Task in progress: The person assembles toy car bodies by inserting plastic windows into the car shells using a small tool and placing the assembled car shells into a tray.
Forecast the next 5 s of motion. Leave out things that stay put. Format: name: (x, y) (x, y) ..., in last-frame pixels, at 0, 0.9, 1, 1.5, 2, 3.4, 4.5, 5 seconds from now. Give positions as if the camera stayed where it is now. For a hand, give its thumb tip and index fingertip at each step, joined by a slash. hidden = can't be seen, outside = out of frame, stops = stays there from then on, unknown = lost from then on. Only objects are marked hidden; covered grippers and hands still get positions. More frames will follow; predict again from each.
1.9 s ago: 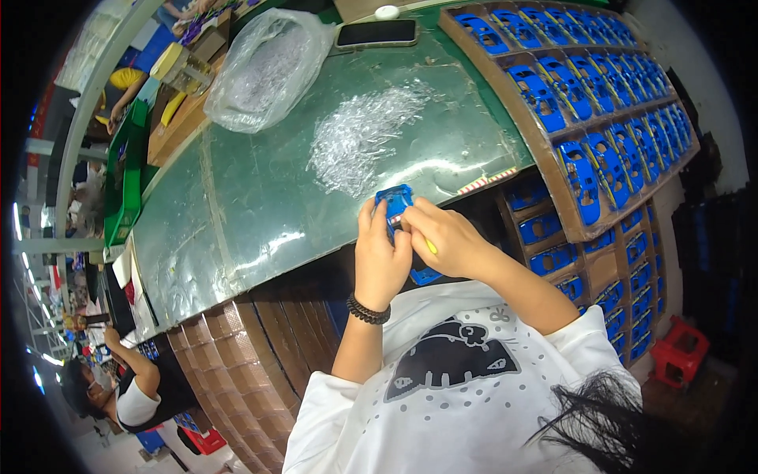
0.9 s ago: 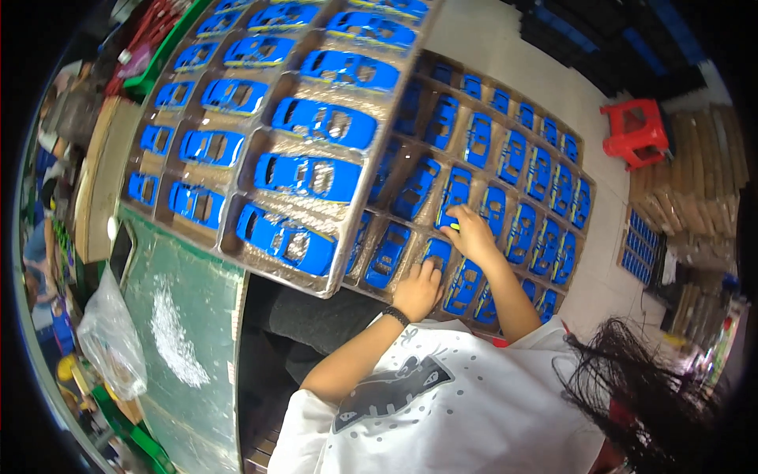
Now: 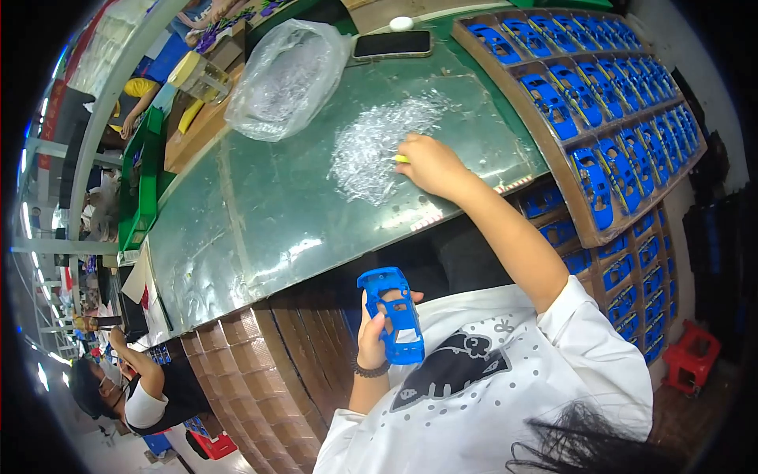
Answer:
blue toy car shell: (392, 315) (428, 264) (429, 259) (427, 249) (514, 254) hidden hidden hidden
blue toy car shell: hidden hidden hidden hidden hidden (365, 289) (439, 254) (430, 274)
small yellow-handled tool: (402, 159) (433, 215) (429, 213) (421, 201) hidden (416, 146) (445, 253) (460, 228)
left hand: (381, 315)/(388, 279) (419, 249)/(394, 218) (421, 245)/(397, 215) (399, 217)/(403, 205) (492, 257)/(516, 249) (308, 287)/(343, 251) (420, 236)/(426, 234) (413, 244)/(409, 225)
right hand: (397, 166)/(404, 159) (424, 220)/(429, 216) (425, 217)/(430, 215) (422, 209)/(419, 198) (554, 268)/(551, 284) (406, 154)/(409, 152) (433, 252)/(414, 221) (438, 233)/(445, 226)

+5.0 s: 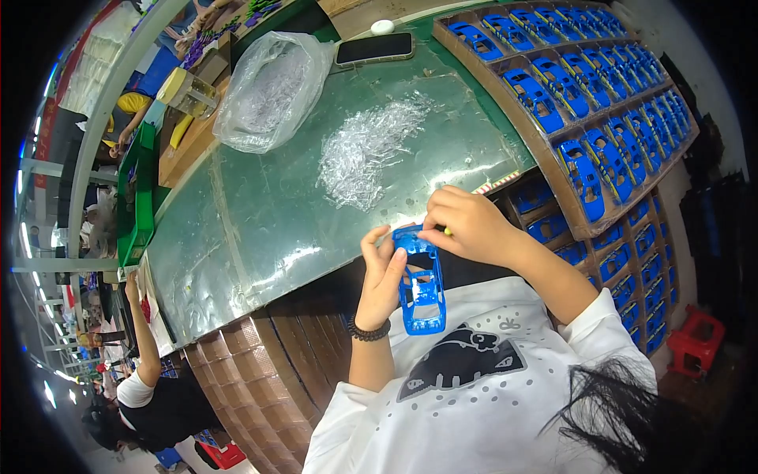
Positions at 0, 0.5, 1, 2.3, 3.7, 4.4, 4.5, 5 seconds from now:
blue toy car shell: (419, 280) (417, 247) (426, 245) (576, 317) hidden hidden hidden hidden
blue toy car shell: hidden hidden hidden (621, 279) (411, 255) (424, 256) (426, 257) (436, 245)
small yellow-handled tool: (448, 231) (419, 201) hidden hidden (436, 182) hidden hidden hidden
left hand: (402, 250)/(397, 231) (396, 225)/(385, 208) (390, 216)/(385, 214) (555, 331)/(556, 331) (401, 261)/(368, 225) (412, 250)/(383, 221) (408, 244)/(385, 217) (395, 221)/(393, 214)
right hand: (426, 238)/(432, 231) (414, 210)/(421, 208) (414, 213)/(417, 208) (603, 294)/(610, 291) (411, 194)/(409, 191) (417, 217)/(424, 216) (418, 218)/(424, 218) (414, 208)/(411, 199)

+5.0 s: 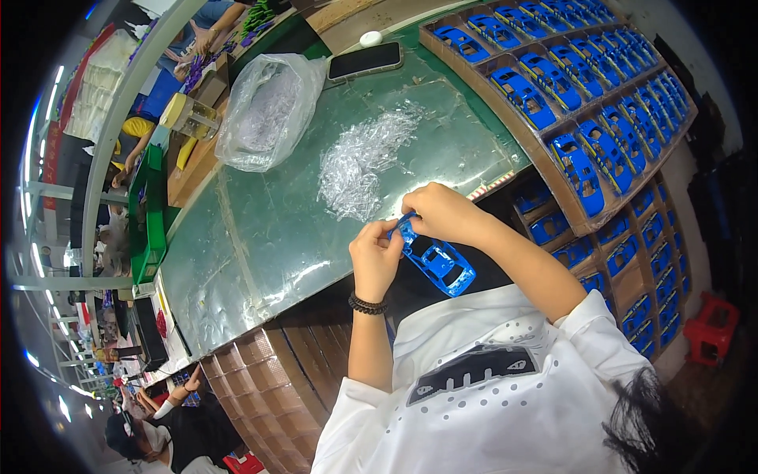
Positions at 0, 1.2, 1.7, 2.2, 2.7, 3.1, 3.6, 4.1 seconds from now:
blue toy car shell: (436, 256) (621, 282) hidden hidden hidden hidden hidden hidden
blue toy car shell: hidden (657, 250) (507, 272) (367, 308) (418, 288) (418, 285) (417, 279) (411, 272)
left hand: (398, 233)/(396, 226) (610, 308)/(613, 303) (527, 323)/(504, 260) (368, 318)/(357, 288) (417, 293)/(385, 260) (418, 290)/(388, 258) (384, 253)/(379, 249) (379, 248)/(376, 241)
right hand: (415, 220)/(412, 212) (642, 260)/(649, 256) (538, 294)/(536, 289) (410, 179)/(419, 173) (414, 252)/(414, 247) (412, 249)/(415, 246) (397, 245)/(402, 242) (393, 234)/(393, 227)

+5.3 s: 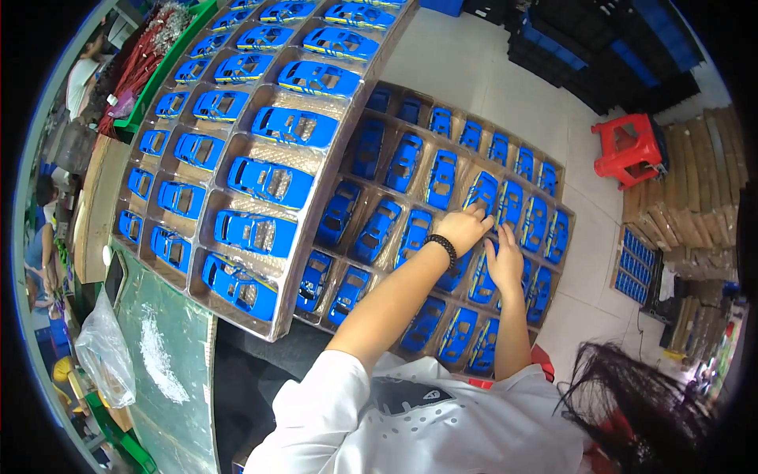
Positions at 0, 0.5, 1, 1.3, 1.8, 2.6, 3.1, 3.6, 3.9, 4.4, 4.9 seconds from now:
blue toy car shell: (480, 198) (470, 186) stops
blue toy car shell: (509, 207) (510, 230) (241, 468) outside (235, 445) (222, 449) (217, 452) (215, 444) (215, 442) (218, 445) (224, 436)
left hand: (475, 232)/(485, 222) (464, 279)/(458, 263) (240, 467)/(237, 431) (250, 467)/(245, 444) (239, 422)/(229, 404) (235, 416)/(218, 405) (232, 415)/(215, 403) (230, 412)/(211, 402) (218, 406)/(203, 394) (216, 403)/(208, 393) (218, 400)/(212, 393)
right hand: (491, 242)/(501, 227) (514, 255)/(527, 249) (269, 412)/(262, 404) (186, 355)/(185, 345) (206, 372)/(200, 362) (229, 400)/(228, 398) (214, 404)/(208, 402) (214, 398)/(216, 394) (223, 394)/(220, 389) (221, 396)/(221, 390) (220, 390)/(215, 387)

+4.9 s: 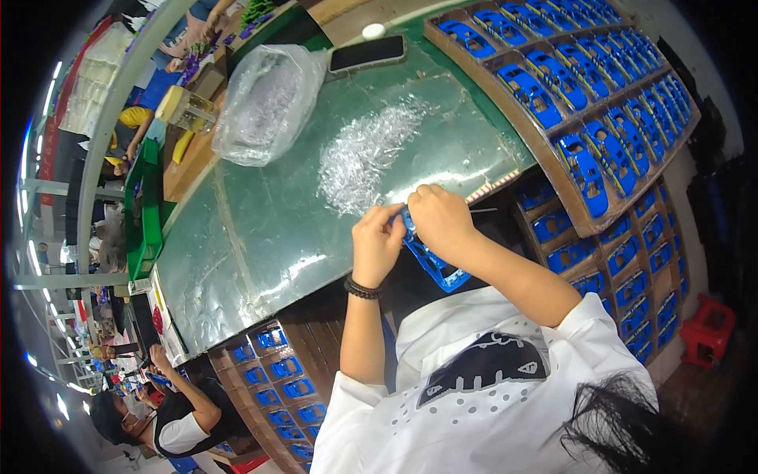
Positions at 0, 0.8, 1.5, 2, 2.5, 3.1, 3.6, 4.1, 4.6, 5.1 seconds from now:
blue toy car shell: (431, 250) (411, 215) (381, 237) (509, 257) (687, 270) (676, 259) stops
blue toy car shell: hidden (637, 293) (637, 293) (637, 293) (637, 293) (637, 293) (632, 303) (649, 280) (446, 237) (406, 292)
left hand: (398, 221)/(402, 208) (396, 180)/(391, 176) (363, 197)/(362, 188) (492, 234)/(497, 233) (660, 218)/(655, 196) unknown
right hand: (416, 213)/(417, 206) (394, 180)/(395, 176) (376, 199)/(379, 193) (501, 250)/(493, 246) (656, 295)/(663, 279) (645, 292)/(646, 291) (613, 315)/(614, 319) (656, 314)/(638, 304) (535, 218)/(524, 184) (400, 160)/(403, 152)

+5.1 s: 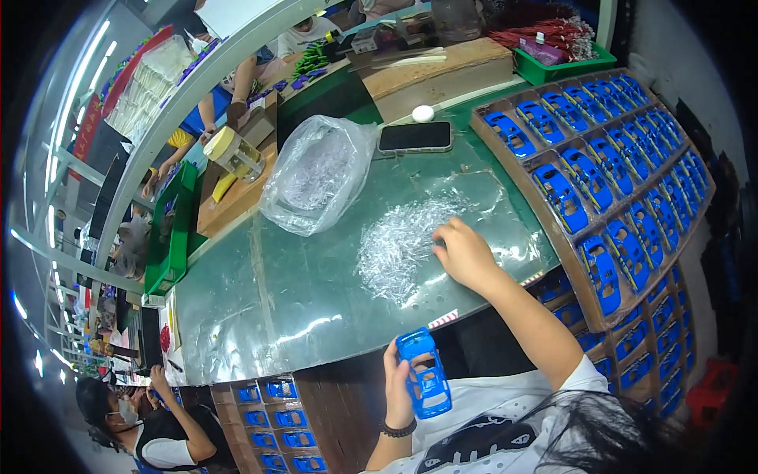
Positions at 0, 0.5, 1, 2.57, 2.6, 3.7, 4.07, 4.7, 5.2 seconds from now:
blue toy car shell: (423, 372) (446, 360) (459, 355) (580, 339) (594, 339) (638, 382) (638, 382) hidden hidden
blue toy car shell: (613, 403) (613, 403) (613, 403) (613, 403) (613, 403) (600, 414) (534, 335) (378, 363) (435, 353)
small yellow-handled tool: hidden (472, 279) (473, 322) hidden hidden hidden (569, 390) (514, 302) (468, 241)
left hand: (401, 360)/(402, 337) (430, 351)/(415, 324) (448, 350)/(427, 321) (545, 351)/(557, 341) (554, 354)/(567, 344) (540, 350)/(546, 342) (513, 376)/(524, 339) (355, 368)/(364, 338) (424, 348)/(390, 319)
right hand: (435, 251)/(438, 244) (452, 278)/(449, 277) (453, 326)/(460, 320) (564, 372)/(572, 346) (576, 374)/(587, 349) (573, 417)/(578, 422) (543, 374)/(556, 371) (425, 254)/(430, 252) (452, 255)/(456, 253)

